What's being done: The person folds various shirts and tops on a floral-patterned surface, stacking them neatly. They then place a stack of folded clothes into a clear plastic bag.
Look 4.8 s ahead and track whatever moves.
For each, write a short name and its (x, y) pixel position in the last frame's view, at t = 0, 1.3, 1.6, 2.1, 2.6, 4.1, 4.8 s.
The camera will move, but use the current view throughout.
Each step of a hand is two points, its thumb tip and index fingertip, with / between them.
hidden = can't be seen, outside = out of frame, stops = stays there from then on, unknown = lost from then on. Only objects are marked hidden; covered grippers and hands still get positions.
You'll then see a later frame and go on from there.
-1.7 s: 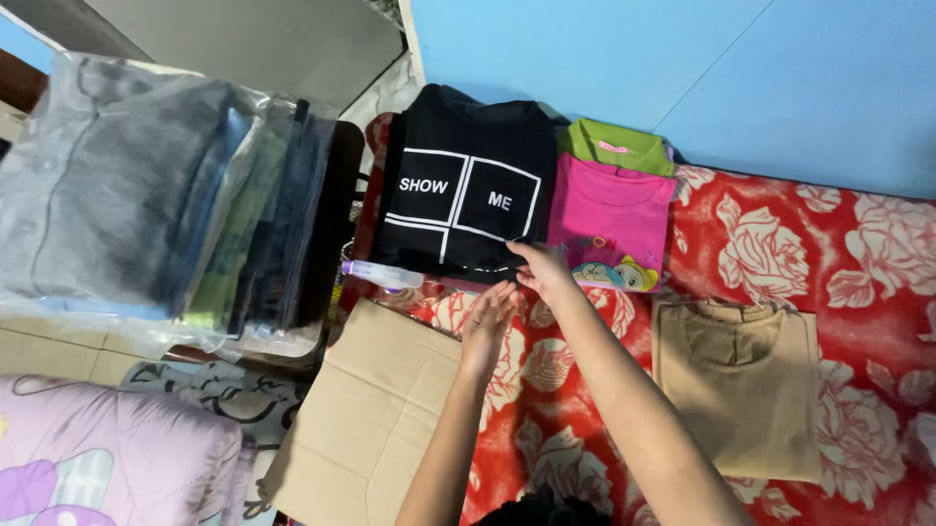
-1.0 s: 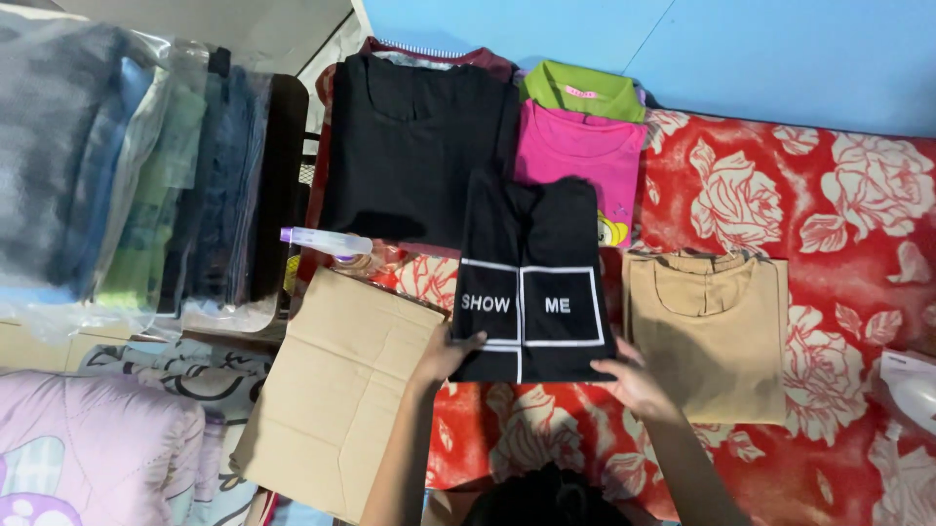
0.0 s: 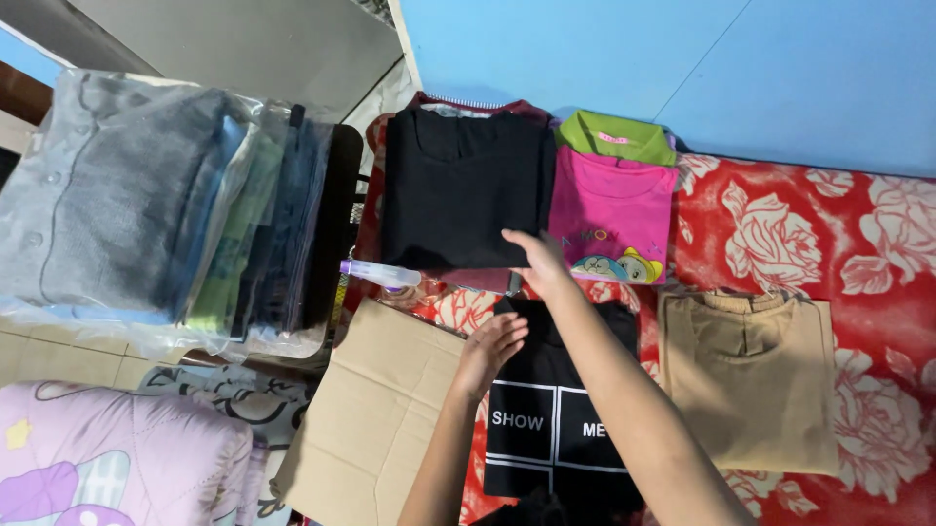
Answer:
plain black top: (465, 190) (752, 365) (745, 359) (765, 367) stops
maroon top with lace neckline: (475, 108) (475, 108) (475, 108) (475, 108) (475, 108) (483, 184) (588, 354)
left hand: (500, 327)/(514, 312) (701, 397)/(677, 392) (690, 392)/(663, 384) (700, 409)/(684, 408) (805, 443)/(793, 399) (450, 250)/(452, 271) (522, 440)/(514, 440)
right hand: (499, 228)/(517, 226) (829, 428)/(838, 417) (825, 432)/(831, 421) (840, 432)/(866, 406) (802, 415)/(818, 382) (543, 219)/(550, 207) (629, 440)/(635, 427)

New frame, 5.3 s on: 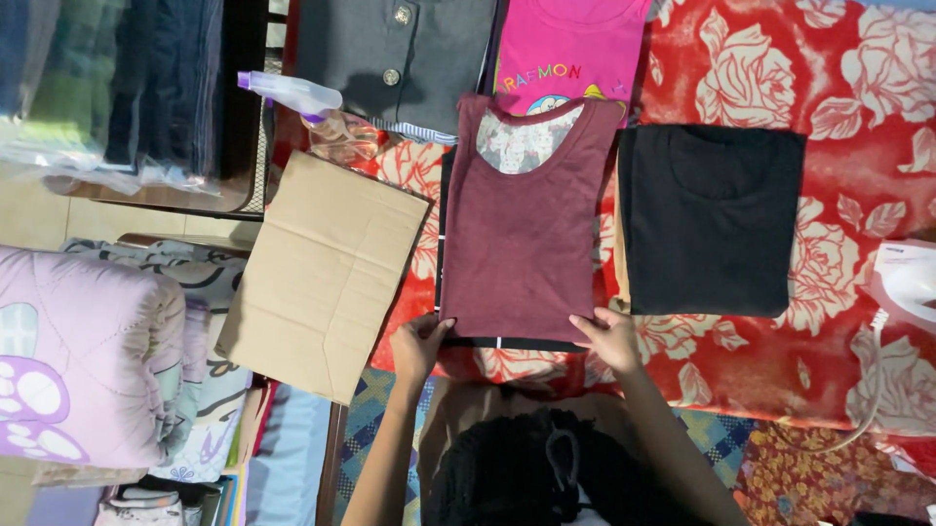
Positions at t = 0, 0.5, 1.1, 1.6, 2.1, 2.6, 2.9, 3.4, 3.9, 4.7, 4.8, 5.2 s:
black SHOW ME printed t-shirt: (515, 345) hidden hidden (581, 347) outside (702, 314) (755, 312) (733, 315) (729, 318) (735, 291) (678, 340) hidden
maroon top with lace neckline: (525, 226) (522, 235) (515, 232) (569, 261) (912, 216) (728, 201) (763, 202) (747, 202) (740, 205) (670, 199) (622, 217) (516, 232)
left hand: (452, 324)/(440, 322) (451, 336)/(436, 334) (459, 321)/(440, 317) (467, 305)/(454, 318) (791, 180)/(750, 201) (647, 284)/(632, 284) (677, 280)/(661, 283) (662, 290)/(648, 298) (652, 282)/(625, 278) (520, 229)/(532, 241) (487, 274)/(502, 256) (436, 319)/(423, 319)
right hand: (574, 318)/(581, 312) (560, 332)/(583, 325) (552, 322)/(562, 320) (687, 292)/(691, 284) outside (773, 293)/(794, 287) (842, 284)/(870, 277) (819, 301)/(824, 304) (829, 298)/(841, 271) (931, 246)/(922, 221) (836, 311)/(846, 286) (568, 344)/(582, 341)

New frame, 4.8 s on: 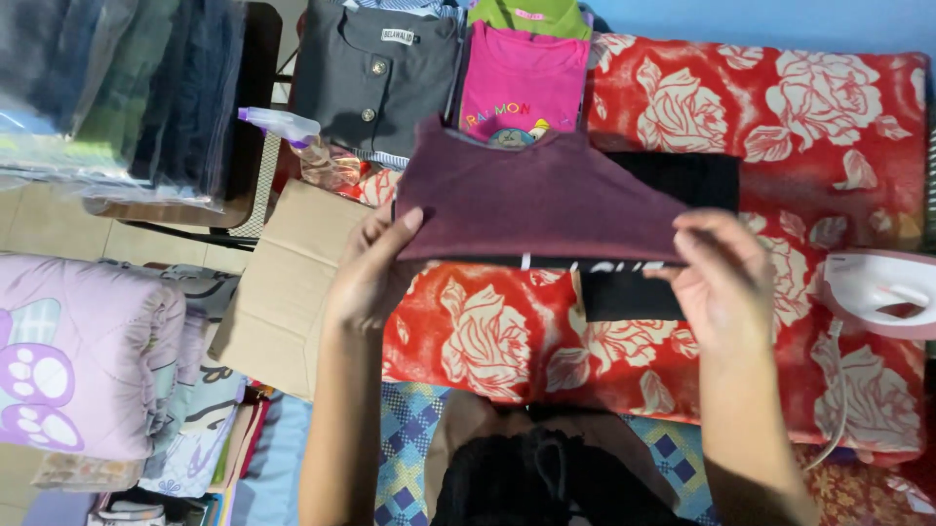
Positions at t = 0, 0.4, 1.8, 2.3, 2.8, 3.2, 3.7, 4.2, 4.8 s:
plain black top: (680, 183) (680, 183) (492, 264) (463, 266) (467, 270) (463, 256) (472, 259) (476, 255) (483, 260)
maroon top with lace neckline: (534, 197) (487, 251) (498, 164) stops
left hand: (412, 220)/(425, 210) (416, 332)/(405, 334) (447, 288)/(438, 290) (424, 284)/(419, 299) (409, 327)/(402, 344) (420, 268)/(413, 267) (422, 278)/(413, 282) (424, 294)/(412, 308) (418, 336)/(407, 336)
right hand: (683, 245)/(684, 222) (537, 352)/(550, 349) (538, 291)/(555, 274) (528, 284)/(541, 273) (544, 337)/(565, 340) (546, 289)/(571, 269) (540, 294)/(563, 275) (549, 299)/(566, 294) (552, 340)/(565, 338)

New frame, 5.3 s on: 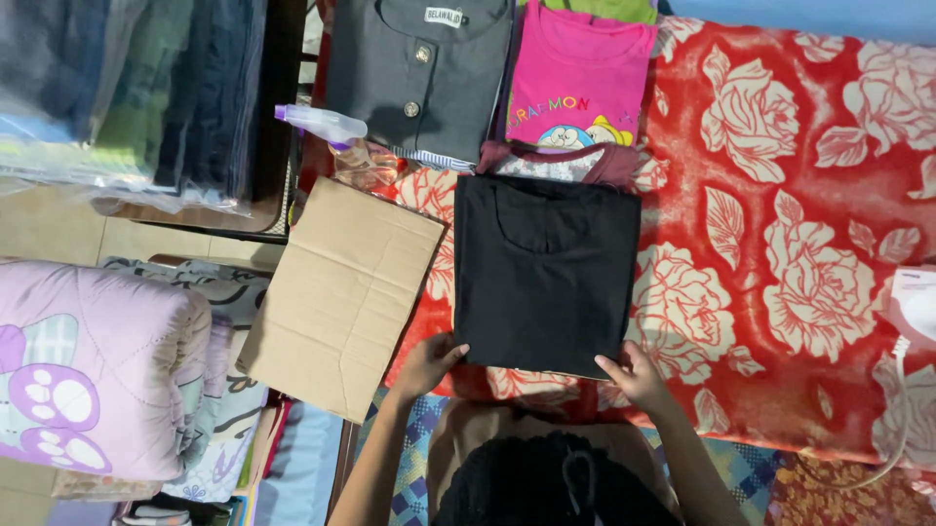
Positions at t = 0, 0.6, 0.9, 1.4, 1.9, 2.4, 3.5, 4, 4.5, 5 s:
plain black top: (544, 275) (530, 256) stops
dark gray top with metal buttons: (417, 76) (417, 76) (417, 76) (430, 34) (538, 154) (744, 149) (748, 266) stops
white shirt: hidden hidden hidden outside outside outside outside outside outside (742, 149)
blue striped collared shirt: (439, 159) (439, 159) (439, 159) (439, 159) (439, 159) (439, 159) (439, 159) (439, 159) (411, 44) (420, 16)
left hand: (469, 350)/(454, 357) (532, 296)/(512, 255) (441, 201)/(428, 180) (445, 123)/(454, 99) (483, 81)/(536, 66) (663, 117)/(671, 121) (388, 93)/(424, 117) (401, 140)/(411, 142) (418, 128)/(422, 138) (447, 81)/(442, 102)
right hand: (603, 360)/(611, 356) (540, 271)/(562, 235) (439, 148)/(417, 96) (462, 68)/(424, 47) (596, 158)/(676, 96) (791, 180)/(845, 148) (423, 126)/(402, 79) (401, 110)/(376, 57) outside (575, 88)/(548, 117)

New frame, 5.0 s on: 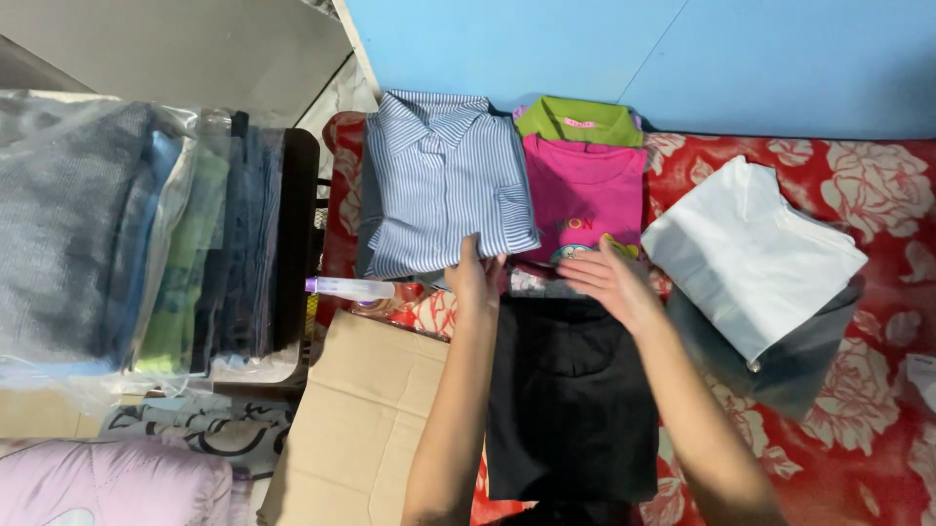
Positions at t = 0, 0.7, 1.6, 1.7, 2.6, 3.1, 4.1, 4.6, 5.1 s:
blue striped collared shirt: (448, 187) (537, 265) (575, 360) (572, 361) (575, 378) (579, 379) (581, 373) (587, 392) (587, 392)
left hand: (473, 233)/(467, 246) (471, 322)/(470, 317) (508, 414)/(498, 418) (504, 419)/(485, 409) (516, 450)/(501, 450) (521, 464)/(503, 460) (515, 446)/(498, 454) (587, 472)/(568, 428) (562, 460)/(519, 425)
right hand: (603, 235)/(574, 252) (604, 309)/(609, 288) (637, 433)/(644, 414) (639, 437)/(644, 418) (644, 446)/(645, 436) (642, 449)/(645, 443) (653, 440)/(654, 443) (604, 480)/(609, 441) (625, 468)/(657, 429)

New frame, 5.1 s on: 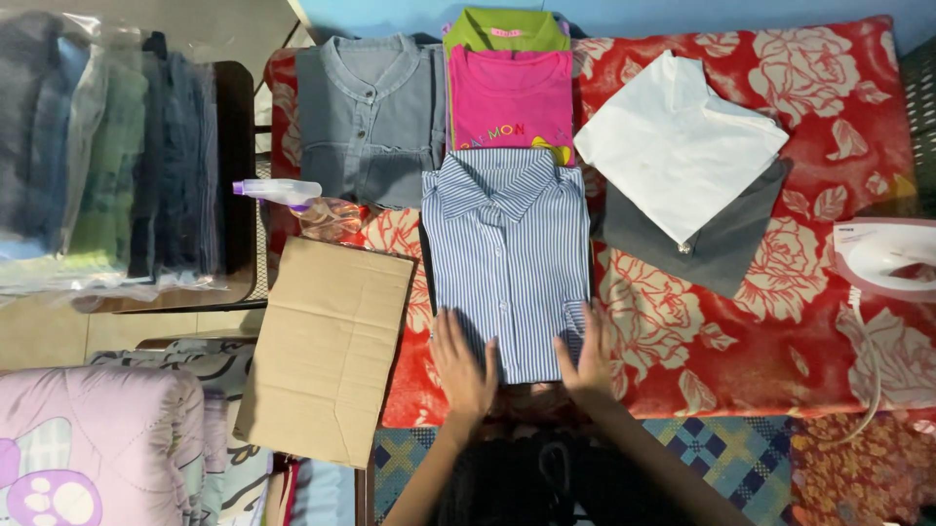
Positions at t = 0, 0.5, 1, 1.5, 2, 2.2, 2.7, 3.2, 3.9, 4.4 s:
plain black top: (518, 378) (518, 378) (518, 378) (518, 378) (518, 378) (518, 378) (518, 378) (512, 283) stops
blue striped collared shirt: (507, 270) (510, 267) (513, 267) (520, 262) (658, 127) (764, 77) (691, 185) stops
left hand: (494, 337)/(453, 308) (462, 338)/(448, 345) (494, 304)/(471, 289) (479, 335)/(482, 330) (596, 102)/(584, 103) (694, 78)/(673, 66) (506, 338)/(469, 320) (455, 373)/(469, 383) (475, 366)/(469, 380) (467, 328)/(458, 335)
right hand: (552, 340)/(579, 302) (561, 329)/(574, 325) (579, 327)/(606, 299) (624, 330)/(580, 351) (749, 114)/(752, 97) (869, 96)/(903, 24) (683, 326)/(684, 325) (588, 347)/(599, 361) (569, 352)/(599, 369) (572, 326)/(590, 337)

